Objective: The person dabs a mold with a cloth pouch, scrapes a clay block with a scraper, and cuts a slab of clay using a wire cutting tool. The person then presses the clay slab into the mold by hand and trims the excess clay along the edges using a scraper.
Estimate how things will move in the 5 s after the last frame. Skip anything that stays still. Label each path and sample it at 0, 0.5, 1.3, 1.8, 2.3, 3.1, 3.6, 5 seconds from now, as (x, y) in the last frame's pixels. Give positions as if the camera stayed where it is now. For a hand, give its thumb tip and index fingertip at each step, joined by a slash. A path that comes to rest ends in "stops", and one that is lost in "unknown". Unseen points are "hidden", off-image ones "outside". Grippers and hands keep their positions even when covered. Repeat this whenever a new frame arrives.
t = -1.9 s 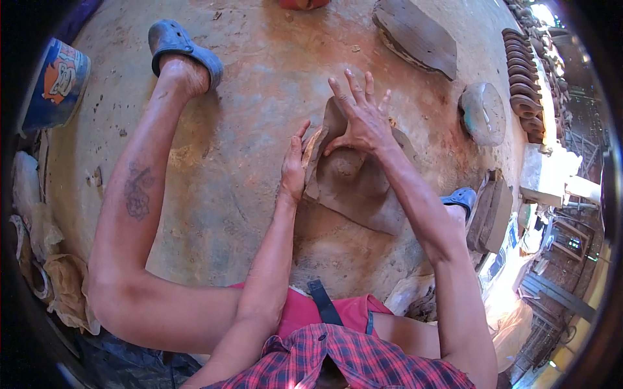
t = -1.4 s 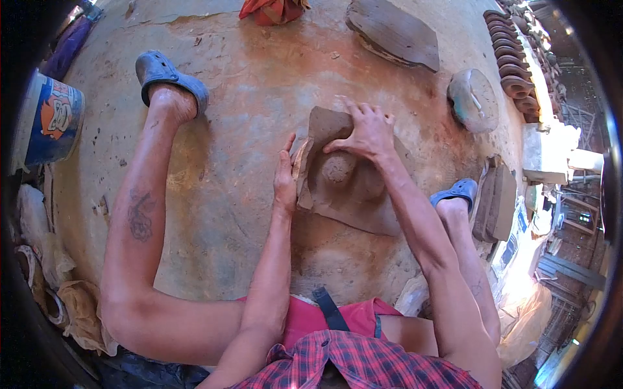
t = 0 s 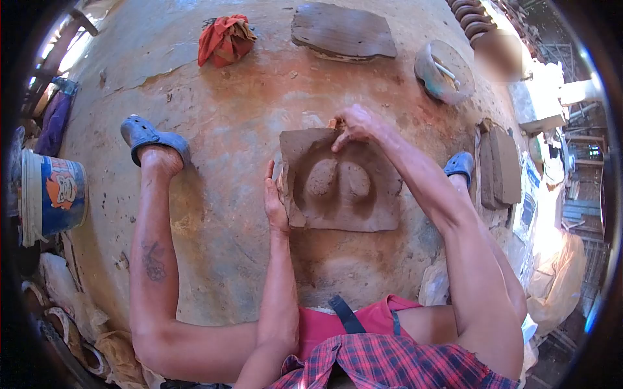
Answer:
left hand: (268, 179)/(274, 162) (275, 192)/(282, 176) (280, 197)/(284, 183) stops
right hand: (335, 153)/(336, 129) (334, 149)/(365, 124) (341, 148)/(385, 120) (352, 152)/(394, 128) (365, 156)/(407, 150) (379, 168)/(403, 179) (382, 178)/(403, 185) (403, 207)/(440, 199)

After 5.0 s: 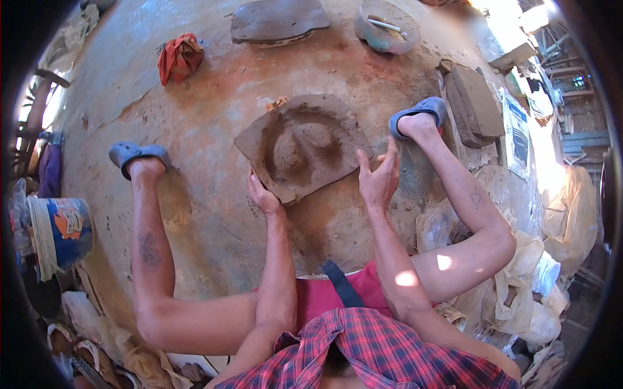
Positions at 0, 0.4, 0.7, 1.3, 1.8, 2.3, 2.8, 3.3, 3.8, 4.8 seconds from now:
orange-rimmed mold: (303, 148) (305, 147) (305, 146) (307, 147) (306, 146) (299, 147) (299, 154) (291, 154) (293, 155) (305, 157)
brown clay slab: (303, 148) (304, 147) (303, 146) (304, 146) (304, 146) (302, 147) (304, 155) (297, 155) (298, 155) (303, 161)
red plastic scraper: hidden hidden hidden hidden hidden (440, 137) (440, 137) (440, 137) (439, 131) (289, 112)
left hand: (250, 175)/(253, 165) (258, 173)/(253, 164) (251, 173)/(253, 161) (249, 172)/(255, 161) (249, 170)/(258, 160) (245, 160)/(247, 149) (249, 141)/(250, 134) (244, 159)/(243, 150) (244, 162)/(244, 153) (270, 131)/(266, 116)
right hand: (359, 153)/(396, 136) (312, 215)/(309, 178) (294, 195)/(288, 171) (265, 179)/(271, 168) (325, 203)/(286, 182) (338, 185)/(325, 152) (496, 173)/(507, 159) (489, 173)/(490, 172) (437, 131)/(442, 135) (296, 114)/(292, 102)

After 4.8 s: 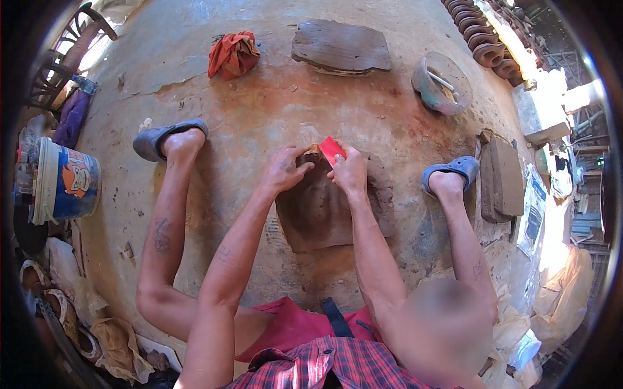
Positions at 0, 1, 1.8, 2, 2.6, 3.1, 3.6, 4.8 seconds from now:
orange-rimmed mold: (329, 197) (329, 197) (329, 197) (329, 197) (329, 197) (329, 197) (326, 200) (358, 242)
brown clay slab: (331, 202) (338, 200) (338, 200) (338, 200) (338, 200) (338, 200) (333, 204) (352, 235)
red plastic scraper: (332, 151) (311, 179) (294, 208) (296, 219) (331, 262) (474, 221) (476, 317) (365, 180)
long clay strip: hidden (302, 158) (271, 182) (268, 188) (269, 207) (509, 202) hidden hidden
left hand: (309, 165)/(308, 147) (307, 164)/(306, 151) (273, 155)/(267, 141) (260, 155)/(252, 140) (237, 169)/(226, 153) (470, 199)/(491, 125) (279, 184)/(279, 180) (339, 180)/(338, 159)
right hand: (338, 155)/(337, 141) (317, 182)/(312, 168) (305, 207)/(292, 196) (306, 215)/(293, 209) (342, 259)/(333, 253) (490, 226)/(490, 218) (480, 318)/(480, 318) (368, 185)/(365, 181)

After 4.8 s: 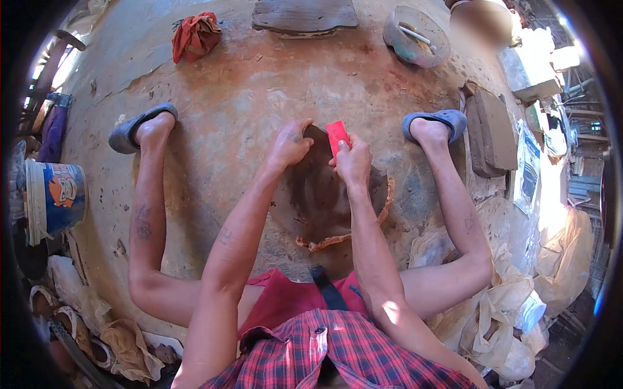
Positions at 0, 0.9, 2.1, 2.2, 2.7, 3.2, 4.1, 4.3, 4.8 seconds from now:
orange-rimmed mold: (336, 199) (336, 199) (336, 199) (336, 199) (336, 199) (338, 197) (321, 154) (319, 152) (318, 145)
brown clay slab: (329, 194) (325, 202) (325, 202) (325, 202) (325, 202) (340, 195) (321, 158) (320, 157) (319, 147)
red plastic scraper: (338, 137) (305, 176) (314, 224) (307, 238) (429, 246) (522, 244) (408, 172) (394, 167) (299, 161)
curved clay strip: hidden (287, 155) (278, 211) (272, 211) (381, 174) (544, 245) hidden hidden hidden
left hand: (311, 140)/(307, 119) (291, 150)/(289, 129) (266, 206)/(266, 189) (261, 209)/(260, 193) (386, 205)/(397, 148) (294, 216)/(277, 212) (260, 119)/(258, 109) (265, 177)/(258, 169) (250, 161)/(252, 154)
right hand: (342, 141)/(339, 137) (310, 179)/(301, 169) (323, 234)/(314, 226) (319, 246)/(312, 239) (356, 214)/(359, 200) (534, 252)/(537, 250) (410, 175)/(408, 179) (393, 170)/(391, 169) (292, 176)/(281, 165)

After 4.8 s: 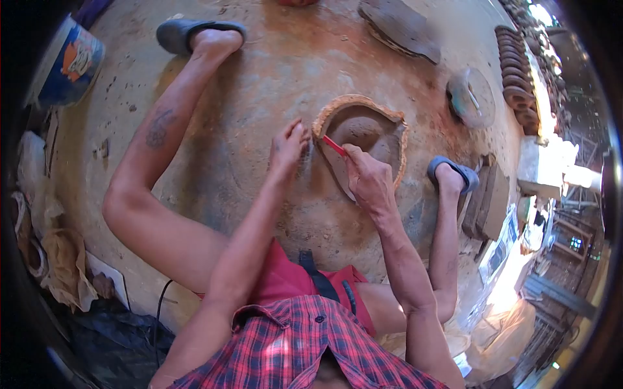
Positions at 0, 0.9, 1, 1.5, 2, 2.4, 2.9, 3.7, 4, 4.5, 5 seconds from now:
orange-rimmed mold: (361, 139) (361, 139) (361, 139) (361, 139) (361, 139) (361, 139) (361, 139) (361, 139) (361, 148) stops
red plastic scraper: (336, 147) (364, 209) (367, 215) (378, 243) (375, 251) (372, 257) (369, 264) stops
small thin clay scrap: hidden (337, 194) (333, 199) (335, 219) (391, 227) (428, 231) (393, 221) (417, 181) (422, 136) (421, 133) (421, 130)
left hand: (299, 123)/(300, 118) (361, 202)/(342, 190) (355, 202)/(347, 192) (348, 242)/(343, 225) (384, 240)/(395, 215) (426, 226)/(430, 211) (397, 219)/(397, 206) (358, 128)/(357, 127) (328, 89)/(327, 88) (332, 94)/(328, 98) (318, 106)/(315, 111)
right hand: (348, 159)/(344, 143) (341, 187)/(337, 182) (345, 193)/(344, 190) (381, 240)/(383, 227) (397, 236)/(408, 222) (428, 248)/(445, 231) (396, 226)/(409, 215) (409, 179)/(414, 173) (424, 134)/(424, 132) (425, 135)/(421, 135) (418, 130)/(419, 126)

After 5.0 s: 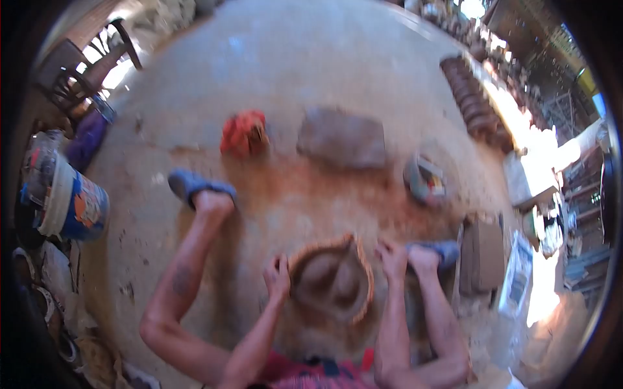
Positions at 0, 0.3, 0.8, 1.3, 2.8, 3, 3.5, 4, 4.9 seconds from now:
small thin clay scrap: (378, 243) (379, 241) (362, 236) hidden hidden hidden hidden hidden hidden
left hand: (283, 256)/(283, 258) (283, 256)/(284, 257) (282, 255)/(285, 257) (283, 255)/(285, 257) (278, 269)/(281, 269) stops
right hand: (376, 245)/(378, 238) (378, 233)/(377, 243) (361, 230)/(361, 232) (354, 236)/(355, 228) (352, 232)/(361, 226) (346, 241)/(347, 226) (339, 251)/(342, 233) stops

